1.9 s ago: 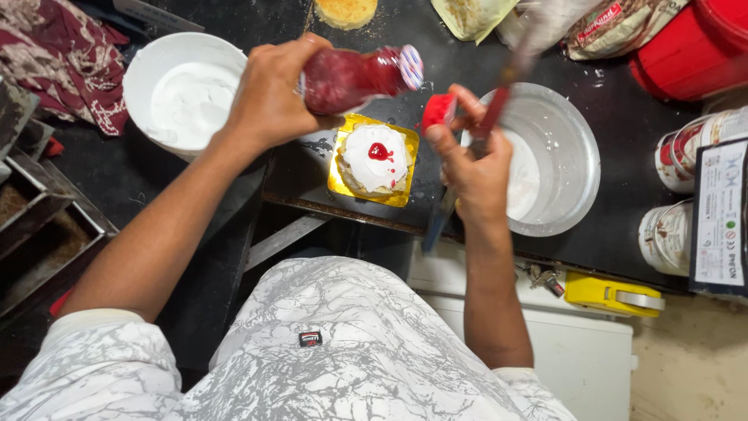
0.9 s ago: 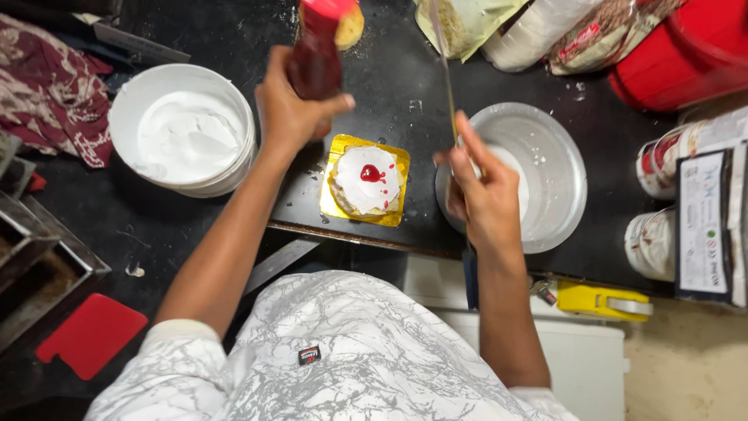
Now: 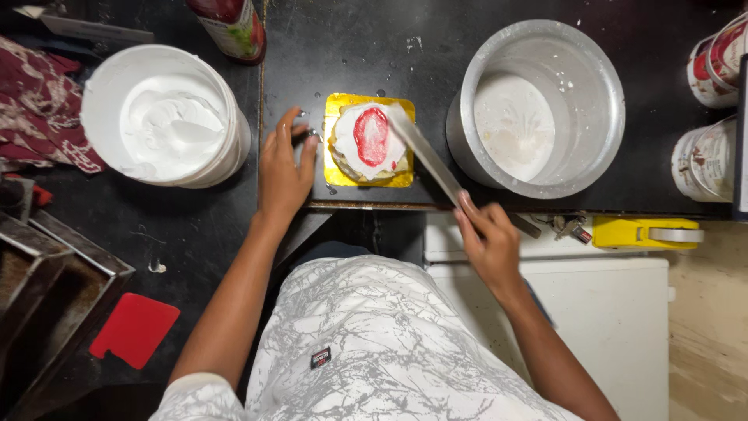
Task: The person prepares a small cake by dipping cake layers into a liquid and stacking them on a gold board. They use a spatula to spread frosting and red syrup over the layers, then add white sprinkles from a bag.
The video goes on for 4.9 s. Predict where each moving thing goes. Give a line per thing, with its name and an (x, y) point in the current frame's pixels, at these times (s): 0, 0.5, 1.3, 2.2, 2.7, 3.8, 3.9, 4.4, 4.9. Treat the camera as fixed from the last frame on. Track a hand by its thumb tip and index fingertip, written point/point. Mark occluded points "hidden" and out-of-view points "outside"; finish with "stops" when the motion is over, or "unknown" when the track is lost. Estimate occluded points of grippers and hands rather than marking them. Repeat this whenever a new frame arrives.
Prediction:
long metal spatula with blue handle: (462, 201) (424, 218) (435, 226) (434, 167) (431, 183) (438, 185) (414, 143) (295, 188) (294, 200)
left hand: (313, 139)/(295, 106) (309, 160)/(308, 145) (307, 161)/(305, 146) (345, 183)/(342, 168) (308, 179)/(305, 168) (326, 181)/(323, 167) (331, 190)/(328, 176) (243, 192)/(237, 179) (72, 117)/(80, 146)
right hand: (454, 217)/(456, 196) (423, 221)/(425, 202) (427, 230)/(429, 210) (450, 185)/(448, 160) (444, 201)/(449, 172) (445, 206)/(459, 168) (424, 177)/(438, 134) (335, 200)/(292, 163) (327, 186)/(318, 174)

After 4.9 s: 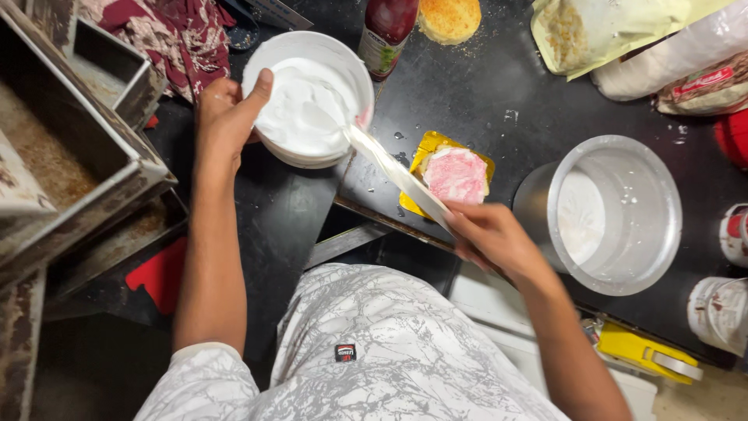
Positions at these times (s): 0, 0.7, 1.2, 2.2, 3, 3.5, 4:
long metal spatula with blue handle: (450, 220) (494, 252) (551, 272) (686, 241) stops
white frosting bucket: (309, 99) (348, 110) (302, 61) (360, 111) stops
pale yellow sprinkles bag: (608, 32) (608, 32) (608, 32) outside (617, 87) (604, 50) (607, 2)
left hand: (273, 72)/(255, 95) (361, 103)/(304, 99) (238, 29)/(243, 60) (556, 76)/(536, 60) outside outside (515, 11)/(531, 34)
right hand: (455, 216)/(442, 201) (469, 236)/(461, 219) (542, 283)/(560, 257) outside (582, 103)/(567, 97) (620, 76)/(617, 79) unknown

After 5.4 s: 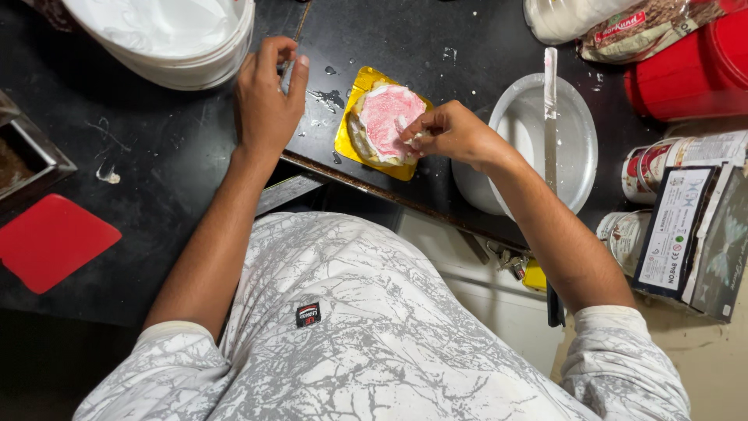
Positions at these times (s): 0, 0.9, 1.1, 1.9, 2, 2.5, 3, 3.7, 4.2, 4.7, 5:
left hand: (302, 59)/(291, 46) (298, 79)/(291, 69) (299, 78)/(293, 70) (303, 76)/(299, 69) (304, 74)/(300, 67) (301, 74)/(297, 66) (302, 73)/(297, 65) (300, 70)/(294, 62) (299, 64)/(293, 57) (295, 59)/(291, 50) (301, 50)/(296, 43)
right hand: (411, 143)/(403, 138) (414, 77)/(404, 70) (416, 79)/(402, 75) (437, 83)/(420, 72) (430, 93)/(411, 82) (442, 116)/(434, 104) (448, 83)/(441, 73) (450, 75)/(444, 60) outside outside (478, 94)/(484, 88)

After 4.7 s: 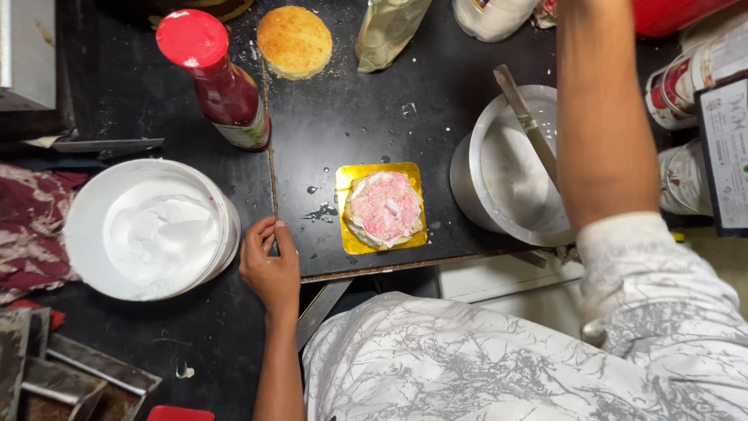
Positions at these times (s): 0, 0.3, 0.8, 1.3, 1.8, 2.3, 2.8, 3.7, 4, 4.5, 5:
long metal spatula with blue handle: (540, 146) (540, 146) (540, 146) (540, 146) (540, 146) (540, 146) (552, 180) (566, 243) stops
round golden cake layer: (294, 42) (294, 42) (294, 42) (294, 42) (294, 42) (294, 42) (294, 42) (320, 99) (525, 178) (538, 202) (481, 218)
round metal pot: (528, 166) (528, 166) (528, 166) (528, 166) (528, 166) (528, 166) (528, 166) (528, 166) (528, 166) (521, 199) (526, 203)
left hand: (278, 225)/(272, 219) (278, 219)/(272, 215) (290, 219)/(282, 210) (312, 224)/(301, 212) (314, 228)/(303, 213) (318, 217)/(303, 202) (337, 178)/(320, 165) (319, 100)/(271, 90) (513, 170)/(485, 123) (489, 171)/(460, 167) (498, 181)/(479, 162)
right hand: (460, 13)/(456, 11) (442, 138)/(444, 129) (405, 161)/(397, 153) (413, 85)/(404, 73) (394, 126)/(388, 121) (409, 180)/(405, 167) (537, 190)/(546, 164) (583, 173)/(604, 166) (573, 217)/(581, 161) (554, 207)/(564, 174) (484, 222)/(469, 196)

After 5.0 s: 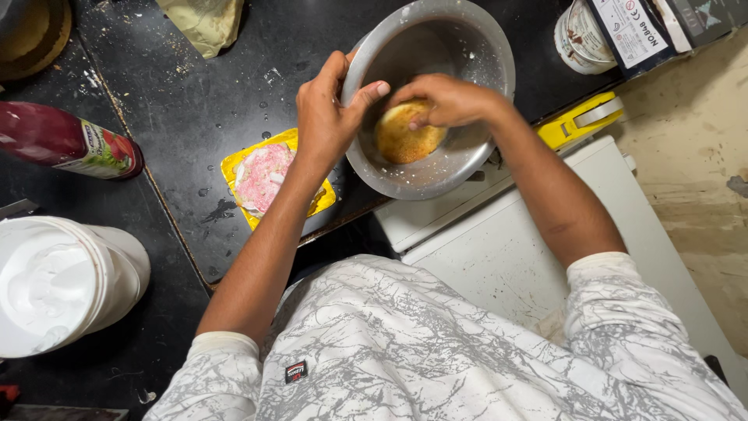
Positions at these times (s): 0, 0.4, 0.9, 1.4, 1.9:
left hand: (385, 84)/(359, 70) (392, 87)/(363, 72) (388, 86)/(356, 82) (398, 93)/(369, 68) (395, 88)/(362, 70)
right hand: (412, 135)/(388, 112) (407, 133)/(397, 97) (413, 133)/(414, 90) (433, 120)/(419, 89) (415, 122)/(411, 79)

